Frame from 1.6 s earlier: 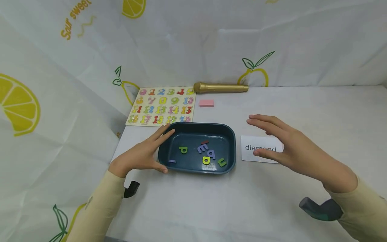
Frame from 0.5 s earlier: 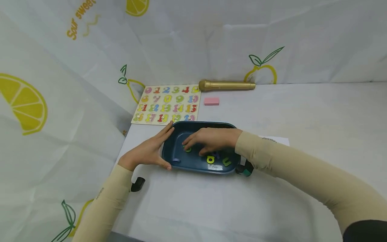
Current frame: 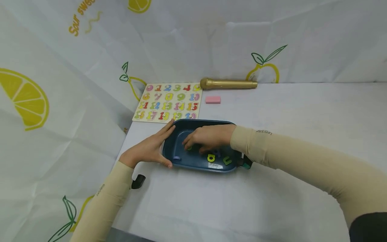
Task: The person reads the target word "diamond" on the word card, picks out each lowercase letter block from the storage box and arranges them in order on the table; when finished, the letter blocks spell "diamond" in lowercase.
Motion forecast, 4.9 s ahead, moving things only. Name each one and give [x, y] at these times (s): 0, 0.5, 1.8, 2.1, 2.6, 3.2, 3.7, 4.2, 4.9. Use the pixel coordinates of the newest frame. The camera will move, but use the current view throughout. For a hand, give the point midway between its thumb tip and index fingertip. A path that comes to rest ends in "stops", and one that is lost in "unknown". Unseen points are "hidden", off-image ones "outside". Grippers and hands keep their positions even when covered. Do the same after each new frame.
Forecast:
green letter d block: [188, 148] [188, 149] hidden [188, 147] [188, 147] [187, 149] [183, 148] [200, 135] [258, 151]
right hand: [195, 153] [193, 153] [190, 155] [186, 153] [187, 151] [187, 154] [183, 150] [203, 138] [264, 156]

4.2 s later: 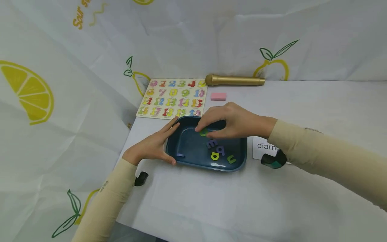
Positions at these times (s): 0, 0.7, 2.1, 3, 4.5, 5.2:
green letter d block: [204, 133] [264, 151] [257, 170] stops
right hand: [208, 137] [270, 156] [262, 174] [262, 169] [212, 139] [213, 141]

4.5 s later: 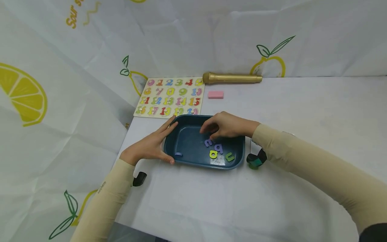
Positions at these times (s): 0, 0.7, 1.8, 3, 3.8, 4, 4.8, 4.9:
red letter i block: hidden hidden hidden [204, 123] [264, 121] [279, 126] [283, 159] [279, 163]
right hand: [210, 137] [211, 139] [210, 137] [210, 123] [272, 122] [286, 126] [287, 152] [282, 156]

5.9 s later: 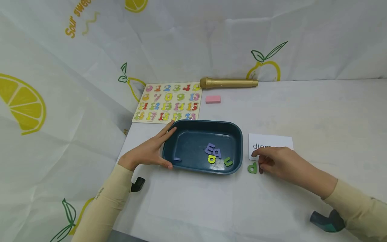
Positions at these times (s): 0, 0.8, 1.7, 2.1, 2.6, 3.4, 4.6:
yellow letter a block: [212, 159] [212, 159] [212, 159] [212, 159] [212, 159] [211, 159] [233, 143]
right hand: [262, 164] [262, 166] [249, 140] [225, 149] [215, 156] [210, 165] [237, 149]

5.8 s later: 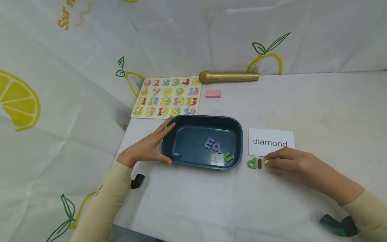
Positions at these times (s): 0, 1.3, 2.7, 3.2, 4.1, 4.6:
right hand: [277, 171] [277, 176] [209, 155] [207, 153] [204, 148] [206, 144]

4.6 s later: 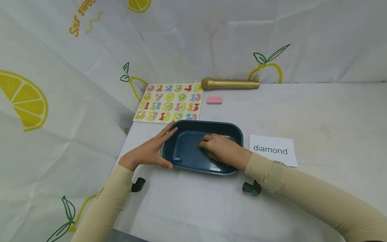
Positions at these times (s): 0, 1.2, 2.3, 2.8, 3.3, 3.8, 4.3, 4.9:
purple letter m block: hidden [232, 129] [283, 159] [280, 173] [279, 173] [279, 172] hidden hidden
right hand: [207, 150] [236, 133] [295, 163] [286, 176] [287, 177] [285, 176] [246, 170] [192, 157]

